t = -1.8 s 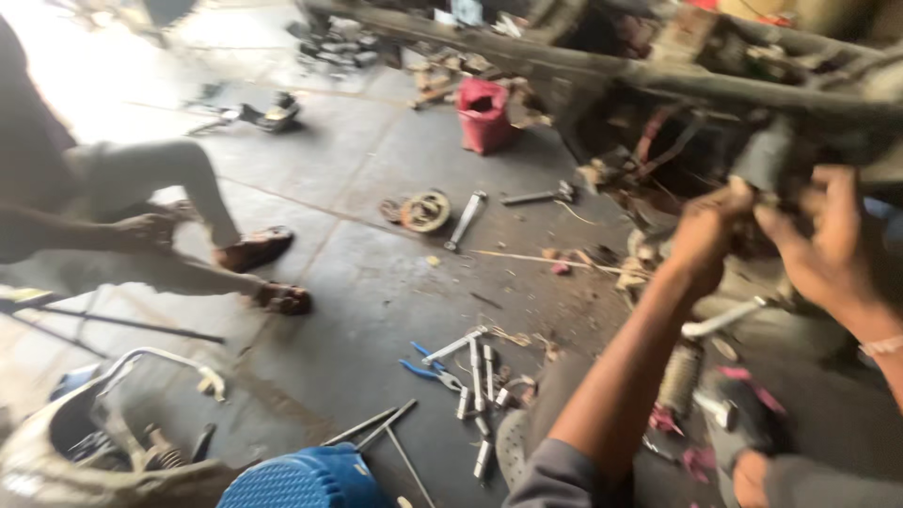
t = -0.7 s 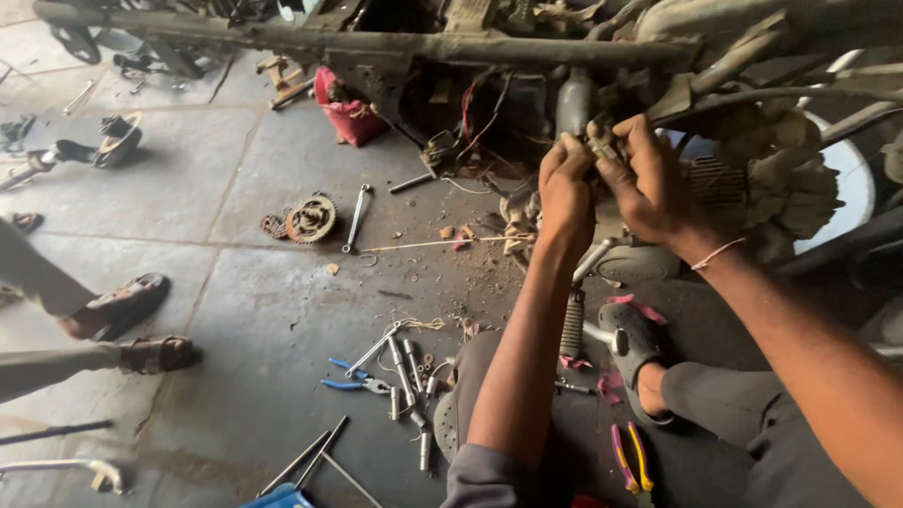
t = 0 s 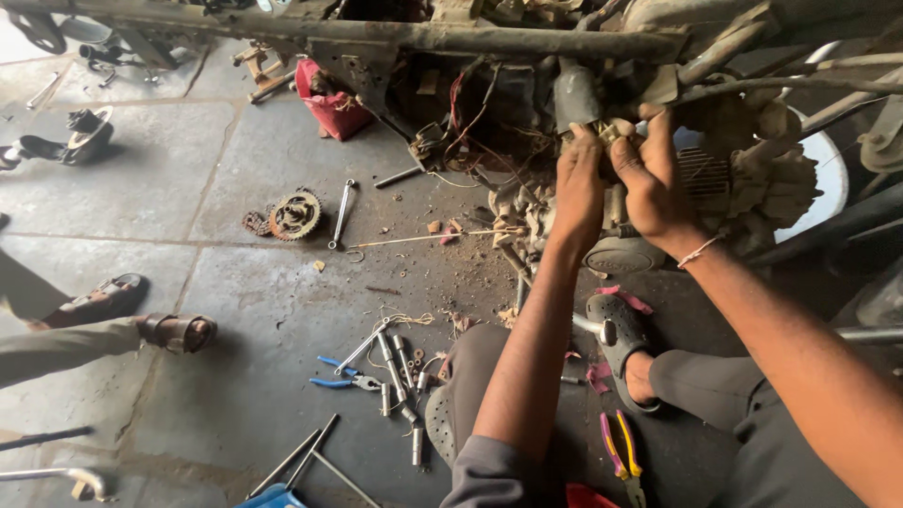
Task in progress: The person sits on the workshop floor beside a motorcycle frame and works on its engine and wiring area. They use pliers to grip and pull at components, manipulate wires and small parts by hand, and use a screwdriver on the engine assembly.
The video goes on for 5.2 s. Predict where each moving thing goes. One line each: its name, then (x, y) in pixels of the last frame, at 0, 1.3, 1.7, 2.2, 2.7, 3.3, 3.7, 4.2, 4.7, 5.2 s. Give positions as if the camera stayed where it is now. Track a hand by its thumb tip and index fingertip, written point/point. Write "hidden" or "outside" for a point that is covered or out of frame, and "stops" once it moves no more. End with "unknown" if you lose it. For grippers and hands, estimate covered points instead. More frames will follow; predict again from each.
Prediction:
gray-sleeved wiring harness with connectors: (580, 116) (558, 147) (555, 159) (560, 157) (583, 148) (580, 146) (581, 152) (589, 138) stops
thin cable with plastic plug: (612, 133) (580, 164) (571, 176) (581, 167) (584, 169) (586, 172) (586, 173) (596, 165) (600, 161) (597, 157)
left hand: (588, 126)/(620, 129) (556, 158)/(576, 155) (559, 165)/(579, 162) (566, 187)/(566, 171) (579, 184)/(589, 155) (543, 183)/(577, 158) (530, 191)/(579, 162) (577, 157)/(588, 149) stops
right hand: (613, 134)/(622, 103) (582, 169)/(588, 157) (566, 177)/(570, 162) (582, 172)/(586, 141) (590, 184)/(595, 139) (581, 178)/(576, 154) (583, 181)/(578, 169) (591, 179)/(597, 148) (604, 167)/(605, 137) (618, 162)/(602, 139)

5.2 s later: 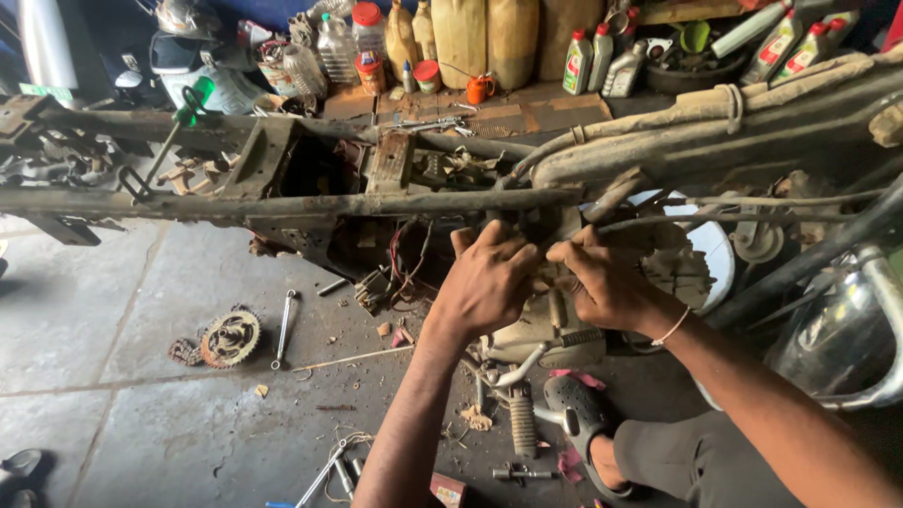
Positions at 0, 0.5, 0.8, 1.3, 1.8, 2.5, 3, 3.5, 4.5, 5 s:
gray-sleeved wiring harness with connectors: (531, 247) (531, 245) (531, 240) (531, 248) (507, 286) (511, 255) (504, 258) (511, 267) stops
thin cable with plastic plug: (550, 274) (552, 274) (549, 270) (544, 279) (537, 289) (526, 289) (530, 280) (532, 284) (535, 293) (542, 295)
left hand: (536, 282)/(535, 263) (529, 278)/(529, 257) (526, 276)/(527, 256) (523, 287)/(528, 258) (528, 311)/(515, 296) (504, 274)/(525, 275) (505, 257)/(531, 277) (504, 276)/(528, 268) (507, 307)/(506, 290) (510, 304)/(496, 290)
right hand: (578, 277)/(553, 252) (551, 277)/(556, 254) (564, 280)/(550, 256) (556, 282)/(546, 251) (547, 312)/(545, 270) (521, 305)/(525, 264) (518, 290)/(530, 269) (514, 309)/(524, 252) (515, 293)/(530, 281) (522, 293)/(534, 270)

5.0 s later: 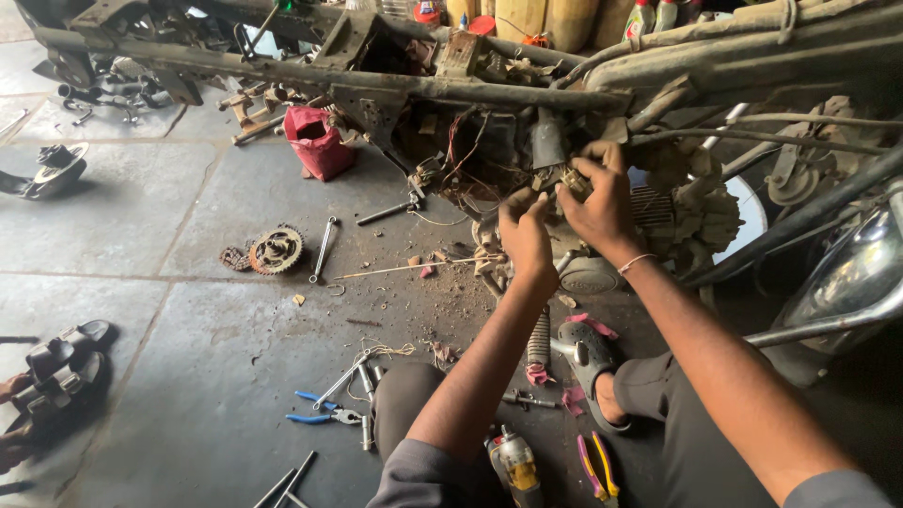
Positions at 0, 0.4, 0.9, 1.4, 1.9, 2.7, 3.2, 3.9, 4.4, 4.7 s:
gray-sleeved wiring harness with connectors: (547, 161) (549, 159) (550, 158) (544, 149) (525, 135) (527, 140) (534, 146) stops
thin cable with plastic plug: (574, 182) (572, 181) (579, 181) (565, 178) hidden hidden (564, 164) (571, 164) stops
left hand: (543, 193)/(531, 184) (541, 189)/(542, 185) (549, 162)/(569, 173) (537, 141)/(559, 170) (490, 115)/(525, 136) (502, 121)/(522, 141) (544, 155)/(557, 172) (551, 150)/(560, 169) (553, 149)/(570, 159) (550, 147)/(566, 154)
right hand: (556, 180)/(570, 158) (553, 183)/(569, 145) (562, 191)/(571, 166) (551, 175)/(562, 149) (538, 160)/(547, 142) (544, 176)/(549, 162) (565, 169)/(569, 145) (568, 168)/(579, 139) (578, 177)/(574, 153) (571, 171)/(570, 153)

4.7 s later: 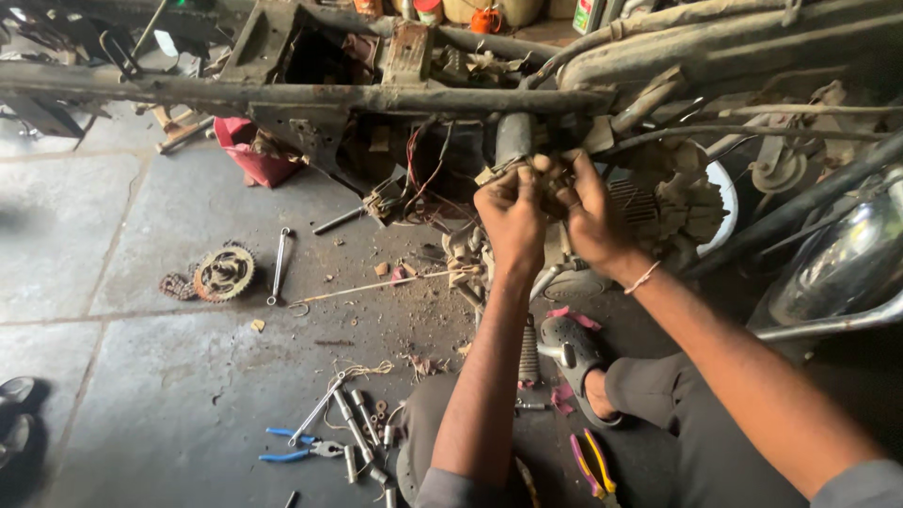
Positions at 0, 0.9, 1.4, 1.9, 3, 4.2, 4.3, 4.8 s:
gray-sleeved wiring harness with connectors: (512, 155) (517, 161) (518, 161) (516, 159) (520, 151) (529, 144) (528, 146) (534, 155)
thin cable with plastic plug: (555, 172) (557, 179) (563, 170) (556, 166) (567, 158) (572, 147) (574, 148) (572, 173)
left hand: (528, 162)/(547, 168) (543, 177)/(561, 172) (542, 168)/(567, 163) (528, 159)/(555, 176) (527, 141)/(578, 142) (546, 137)/(572, 138) (552, 142)/(578, 144) (551, 194)/(550, 174)
right hand: (554, 186)/(550, 165) (562, 189)/(554, 164) (563, 184)/(567, 150) (558, 182)/(561, 155) (558, 155)/(572, 131) (597, 124)/(570, 122) (596, 133)/(570, 118) (572, 175)/(573, 118)

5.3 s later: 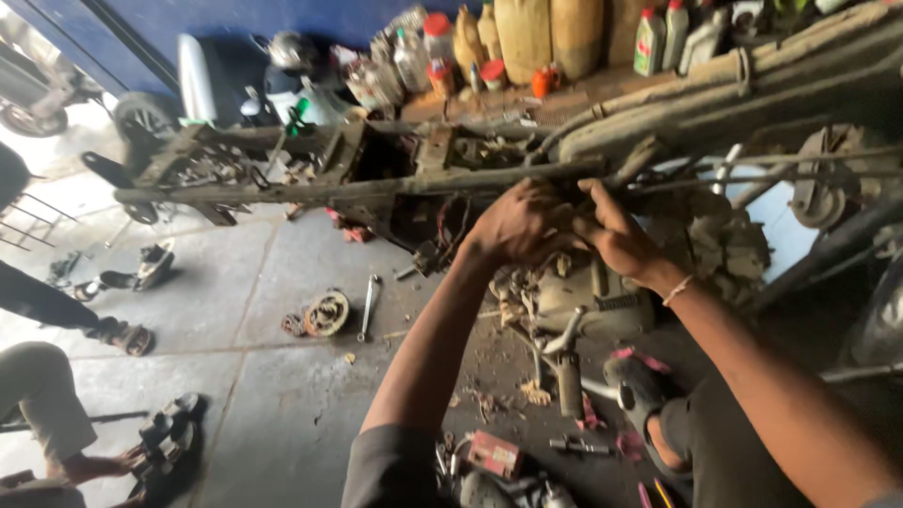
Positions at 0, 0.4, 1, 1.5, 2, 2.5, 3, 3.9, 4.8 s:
gray-sleeved wiring harness with connectors: (553, 206) (559, 208) (568, 211) (576, 214) (509, 221) (509, 216) (528, 215) stops
thin cable with plastic plug: hidden hidden hidden (595, 244) (620, 243) (604, 245) (603, 237) (616, 225) (619, 221)
left hand: (576, 242)/(581, 213) (571, 241)/(582, 216) (565, 228)/(572, 224) (554, 240)/(540, 229) (488, 254)/(493, 228) (495, 254)/(499, 236) (573, 257)/(569, 243) (557, 165)/(568, 166) (547, 157)/(557, 159)
right hand: (571, 218)/(568, 187) (576, 230)/(583, 187) (578, 235)/(566, 209) (603, 245)/(589, 246) (608, 258)/(606, 247) (595, 254)/(600, 249) (597, 238)/(594, 227) (614, 214)/(612, 208) (619, 211)/(616, 207)

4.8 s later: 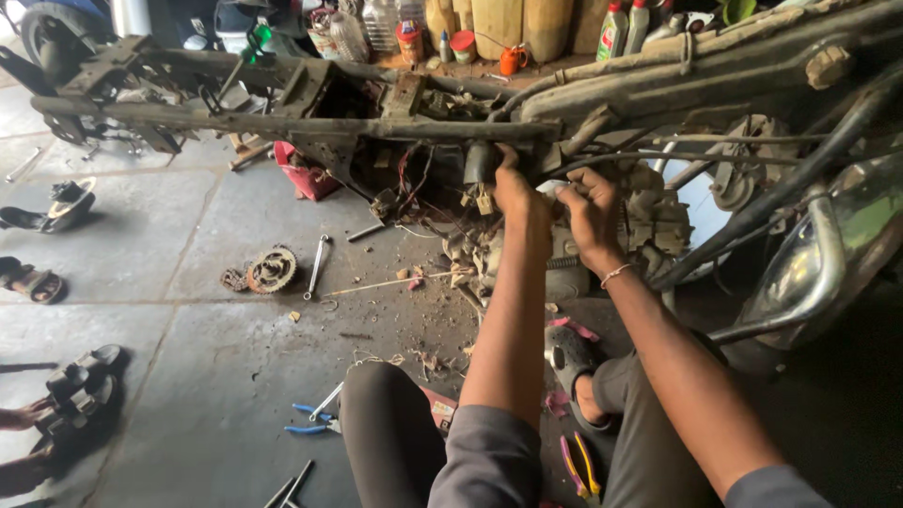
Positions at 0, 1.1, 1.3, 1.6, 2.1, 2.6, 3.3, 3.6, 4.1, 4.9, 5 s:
thin cable with plastic plug: (555, 189) (574, 186) (567, 187) (573, 192) (568, 191) (539, 198) (546, 183) hidden hidden hidden hidden
left hand: (498, 123)/(507, 128) (517, 134)/(477, 159) (547, 115)/(512, 120) (526, 113)/(502, 125) (524, 125)/(500, 145) (526, 202)/(525, 185) (511, 123)/(535, 130) (507, 112)/(530, 119) (509, 115)/(522, 136) (511, 115)/(482, 152) (514, 112)/(479, 149)
right hand: (555, 178)/(553, 175) (573, 172)/(575, 183) (565, 176)/(561, 182) (574, 177)/(570, 180) (569, 182)/(563, 180) (539, 191)/(536, 148) (537, 178)/(518, 151) (532, 183)/(517, 149) (530, 161)/(513, 149) (563, 152)/(534, 142) (560, 153)/(531, 144)

